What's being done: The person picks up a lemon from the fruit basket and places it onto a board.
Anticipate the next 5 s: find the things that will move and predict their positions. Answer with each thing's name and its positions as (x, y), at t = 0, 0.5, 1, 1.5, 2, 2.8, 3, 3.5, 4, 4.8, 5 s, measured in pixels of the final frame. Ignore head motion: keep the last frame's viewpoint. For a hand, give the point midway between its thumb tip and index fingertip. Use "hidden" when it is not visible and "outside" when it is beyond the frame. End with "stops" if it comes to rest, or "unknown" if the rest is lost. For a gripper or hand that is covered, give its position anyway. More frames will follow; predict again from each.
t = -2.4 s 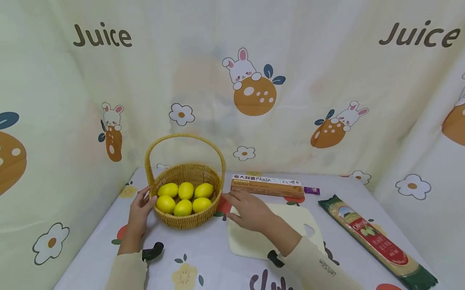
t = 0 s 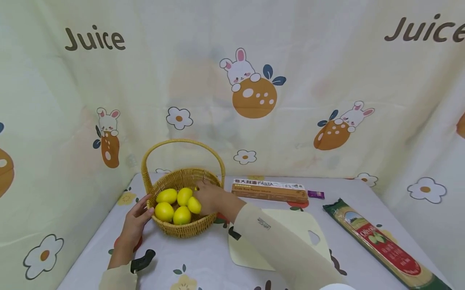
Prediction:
yellow lemon: (195, 205) (197, 203) (209, 204) (231, 209) (240, 212) (243, 214) (242, 214) (243, 213) stops
right hand: (205, 202) (208, 202) (218, 202) (240, 207) (248, 209) (250, 212) (249, 212) (249, 209) (234, 206) (200, 207) (193, 207)

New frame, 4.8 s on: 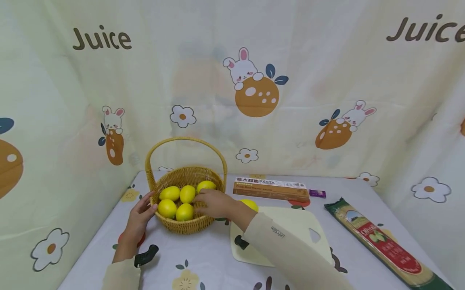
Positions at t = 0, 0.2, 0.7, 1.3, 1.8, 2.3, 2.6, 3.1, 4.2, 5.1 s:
yellow lemon: (185, 212) (185, 212) (181, 213) (190, 210) (196, 202) (202, 198) (210, 198) (227, 199) (265, 205) (278, 208)
right hand: (203, 204) (196, 204) (186, 212) (198, 207) (203, 199) (207, 196) (215, 197) (231, 198) (267, 202) (281, 205)

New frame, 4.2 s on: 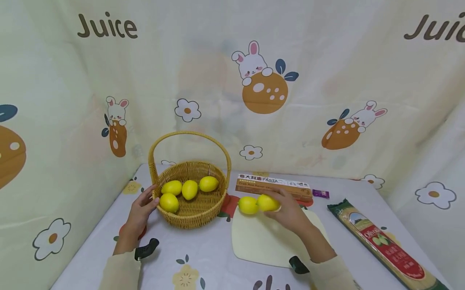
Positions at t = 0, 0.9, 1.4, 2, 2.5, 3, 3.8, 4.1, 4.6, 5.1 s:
yellow lemon: (268, 203) (281, 207) (280, 207) (282, 206) stops
right hand: (270, 200) (283, 204) (283, 204) (284, 203) (261, 196) (220, 192) (177, 197) (172, 195) (174, 197) (182, 195)

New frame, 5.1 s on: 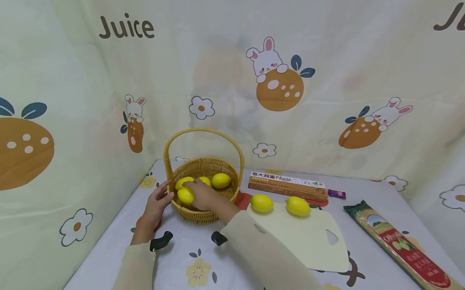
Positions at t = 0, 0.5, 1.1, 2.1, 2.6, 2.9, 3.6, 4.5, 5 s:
yellow lemon: (186, 195) (206, 189) (232, 189) (285, 199) (308, 204) (319, 207) (327, 214) (327, 212) (330, 216)
right hand: (196, 192) (216, 189) (241, 189) (291, 198) (314, 203) (326, 206) (333, 215) stops

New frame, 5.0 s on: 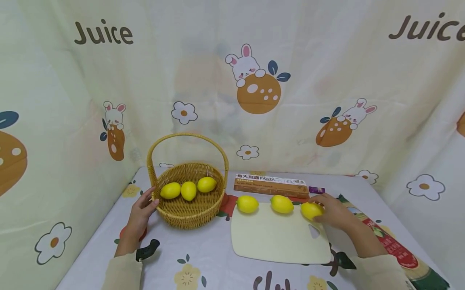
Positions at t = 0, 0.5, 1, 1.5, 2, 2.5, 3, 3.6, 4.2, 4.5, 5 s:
yellow lemon: (206, 184) (206, 184) (206, 184) (206, 184) (206, 184) (202, 187) (201, 187) (202, 191) (200, 191) (201, 194) (209, 199)
right hand: (316, 210) (311, 202) (274, 192) (238, 190) (209, 192) (206, 187) (207, 184) (207, 186) (206, 190) (205, 193) (211, 198)

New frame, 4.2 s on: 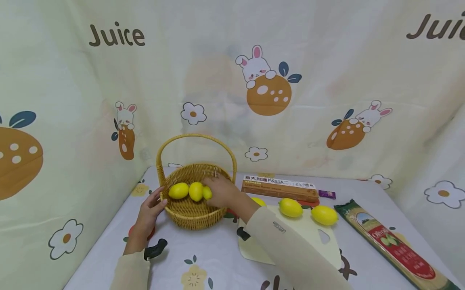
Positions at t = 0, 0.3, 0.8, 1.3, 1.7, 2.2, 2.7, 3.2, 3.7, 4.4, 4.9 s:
yellow lemon: (208, 193) (209, 195) (217, 200) (226, 213) (237, 223) (247, 234) (253, 236) stops
right hand: (213, 191) (213, 194) (218, 199) (227, 212) (238, 222) (249, 232) (254, 234) (255, 234) (255, 236) (254, 234) (252, 232)

